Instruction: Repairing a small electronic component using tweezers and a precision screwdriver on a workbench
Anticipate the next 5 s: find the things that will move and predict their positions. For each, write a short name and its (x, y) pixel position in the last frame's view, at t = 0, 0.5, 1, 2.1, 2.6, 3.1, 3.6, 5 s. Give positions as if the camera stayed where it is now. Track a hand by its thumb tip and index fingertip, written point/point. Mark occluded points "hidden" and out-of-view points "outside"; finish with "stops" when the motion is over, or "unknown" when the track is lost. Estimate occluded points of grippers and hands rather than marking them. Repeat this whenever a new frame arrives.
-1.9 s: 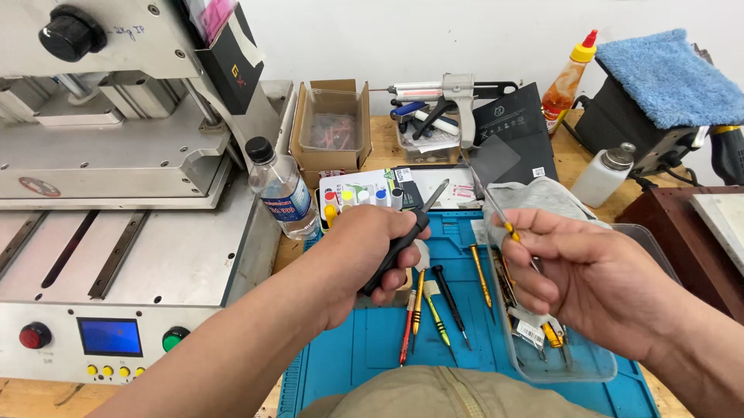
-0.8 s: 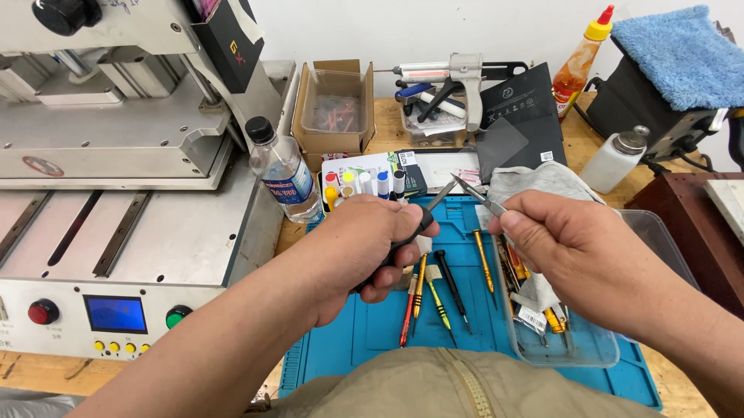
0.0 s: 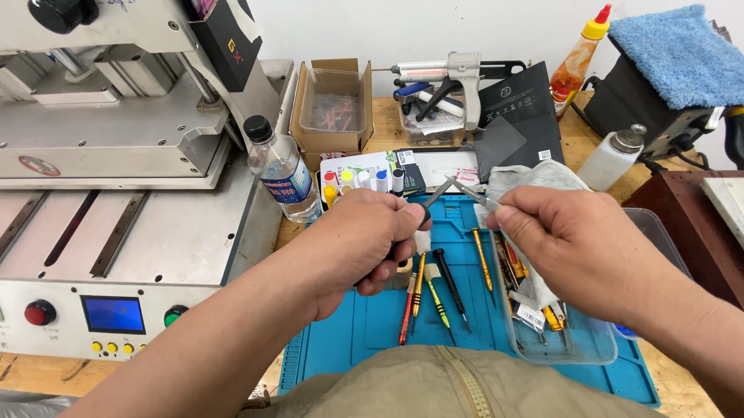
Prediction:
black-handled tool with flat metal tip: (413, 230) (420, 216) (414, 214) (414, 234) (413, 235) (418, 231) (426, 218) (419, 216)
scalpel with silver blade and gold handle: (494, 207) (493, 210) (491, 210) (479, 234) (482, 232) (482, 233) (488, 235) (500, 216)
left hand: (419, 216)/(424, 235) (424, 213)/(422, 233) (428, 221)/(428, 230) (422, 208)/(441, 236) (420, 208)/(441, 238) (436, 219)/(428, 233) (440, 233)/(437, 230) (435, 242)/(431, 215)
right hand: (495, 213)/(520, 251) (495, 216)/(527, 256) (491, 216)/(536, 252) (482, 240)/(517, 275) (486, 239)/(519, 272) (484, 241)/(525, 278) (491, 243)/(535, 281) (498, 222)/(528, 265)

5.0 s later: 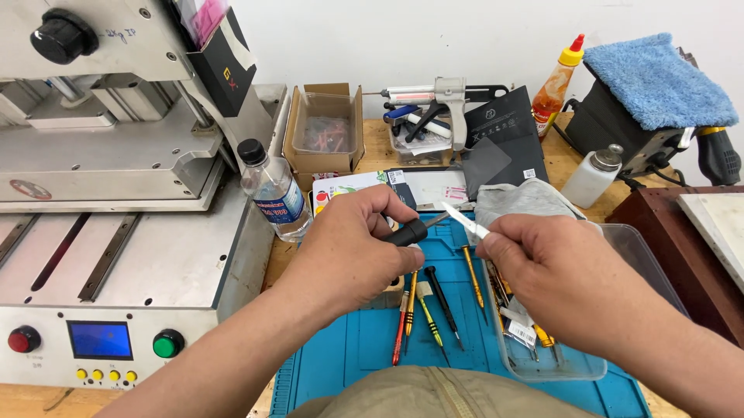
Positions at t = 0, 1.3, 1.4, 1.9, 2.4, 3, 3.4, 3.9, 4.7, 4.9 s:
black-handled tool with flat metal tip: (406, 235) (401, 228) (403, 226) (398, 224) (404, 226) (406, 227) (411, 217) (403, 232) (398, 241) (403, 242)
scalpel with silver blade and gold handle: (484, 233) (485, 231) (467, 245) (465, 241) (469, 241) (493, 225) (476, 231) (474, 227) (474, 242) (490, 233)
left hand: (422, 259)/(417, 233) (405, 248)/(412, 222) (410, 246)/(410, 220) (413, 243)/(404, 222) (419, 245)/(411, 228) (426, 242)/(410, 231) (425, 229)/(409, 236) (417, 212)/(412, 242) (394, 213)/(427, 251) (408, 215)/(405, 246)
right hand: (482, 239)/(512, 280) (489, 238)/(489, 276) (471, 252)/(471, 292) (463, 250)/(478, 291) (469, 248)/(492, 290) (491, 233)/(504, 253) (482, 239)/(478, 242) (481, 233)/(479, 233) (484, 244)/(475, 243) (496, 242)/(485, 241)

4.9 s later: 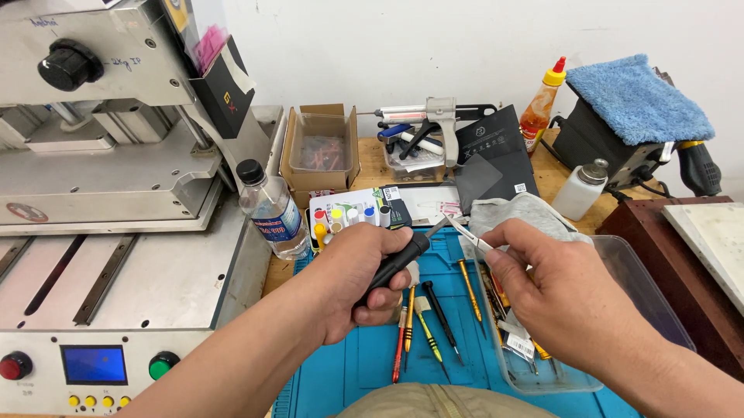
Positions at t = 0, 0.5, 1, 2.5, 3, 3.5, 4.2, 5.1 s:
black-handled tool with flat metal tip: (401, 258) (419, 267) (419, 269) (438, 253) (436, 255) (434, 254) (438, 252) (422, 272)
scalpel with silver blade and gold handle: (486, 247) (491, 268) (492, 266) (498, 267) (509, 260) (507, 259) (498, 263) (498, 264)
left hand: (406, 231)/(404, 262) (442, 250)/(438, 260) (447, 254)/(432, 260) (451, 269)/(443, 258) (450, 270)/(440, 257) (449, 270)/(439, 257) (450, 263)/(438, 256) (443, 252)/(440, 269)
right hand: (492, 256)/(481, 255) (499, 277)/(490, 277) (500, 272)/(489, 273) (504, 271)/(493, 284) (518, 267)/(507, 268) (514, 267)/(508, 266) (505, 272)/(493, 278) (504, 270)/(499, 274)

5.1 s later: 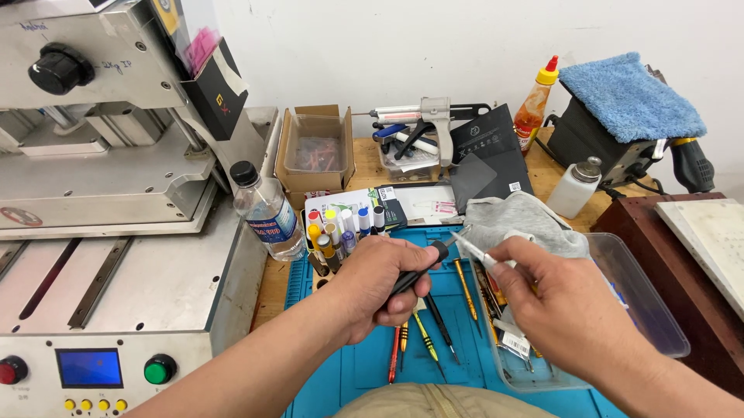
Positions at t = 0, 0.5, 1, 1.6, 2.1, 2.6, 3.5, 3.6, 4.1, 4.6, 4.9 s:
black-handled tool with flat metal tip: (415, 272) (415, 274) (416, 271) (410, 274) (411, 271) (412, 276) (419, 275) (421, 274) (428, 253) stops
scalpel with silver blade and gold handle: (491, 262) (494, 260) (492, 253) (476, 262) (482, 246) (491, 253) (477, 265) (493, 248) (491, 255) (492, 254) (483, 261)
left hand: (435, 251)/(432, 268) (429, 248)/(443, 270) (422, 245)/(444, 272) (426, 246)/(441, 279) (432, 245)/(414, 272) (434, 245)/(420, 267) (429, 244)/(443, 275) (437, 249)/(436, 274) (442, 260)/(430, 260) stops
right hand: (496, 269)/(492, 272) (500, 265)/(494, 268) (502, 260)/(489, 260) (484, 268)/(476, 266) (492, 255)/(485, 250) (500, 261)/(493, 257) (486, 272)/(480, 273) (500, 256)/(494, 254) (499, 263)/(488, 261) (501, 262)/(492, 255) (490, 270)/(483, 265)

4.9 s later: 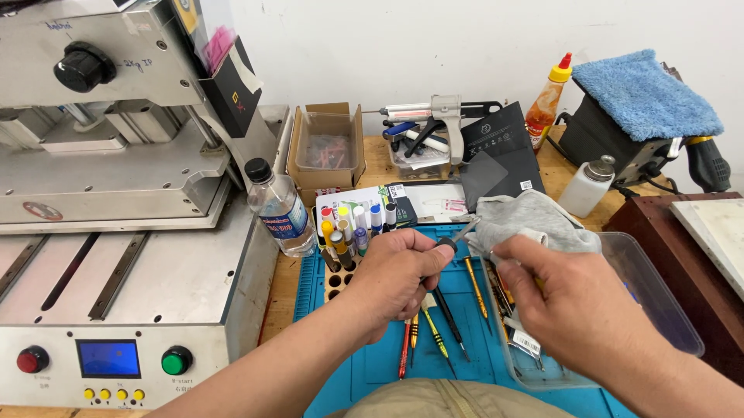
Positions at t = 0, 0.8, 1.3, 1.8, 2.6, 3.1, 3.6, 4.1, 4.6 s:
black-handled tool with flat metal tip: (441, 246) (439, 250) (440, 256) (441, 254) (439, 254) (437, 256) (435, 259) (424, 279) (415, 281)
left hand: (449, 249)/(441, 259) (454, 258)/(440, 256) (456, 265)/(444, 263) (458, 264)/(444, 260) (456, 263)/(443, 260) (453, 264)/(440, 263) (451, 267)/(437, 269) (422, 254)/(443, 285) (414, 250)/(443, 282)

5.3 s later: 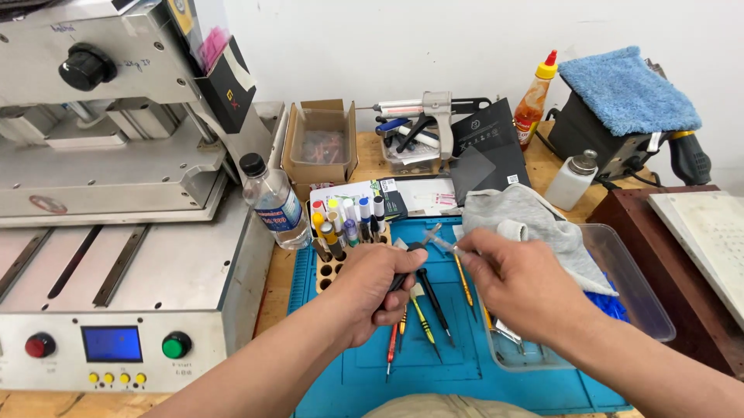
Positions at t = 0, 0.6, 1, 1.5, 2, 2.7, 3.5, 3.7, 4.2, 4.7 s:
scalpel with silver blade and gold handle: (459, 252) (463, 263) (469, 256) (478, 251) (463, 270) (465, 267) (462, 276) (458, 275) (466, 267) (470, 264)
left hand: (425, 254)/(408, 275) (428, 250)/(413, 269) (428, 253)/(412, 272) (427, 252)/(413, 275) (426, 251)/(412, 276) (403, 249)/(427, 282) (402, 251)/(430, 283) (406, 251)/(432, 284) (418, 262)/(403, 286) (418, 258)/(406, 284)
right hand: (464, 257)/(459, 256) (467, 269)/(459, 271) (475, 262)/(467, 259) (483, 255)/(473, 256) (467, 274)/(459, 275) (469, 272)/(462, 272) (467, 281)/(460, 284) (463, 281)/(455, 282) (474, 275)/(461, 266) (478, 276)/(462, 259)

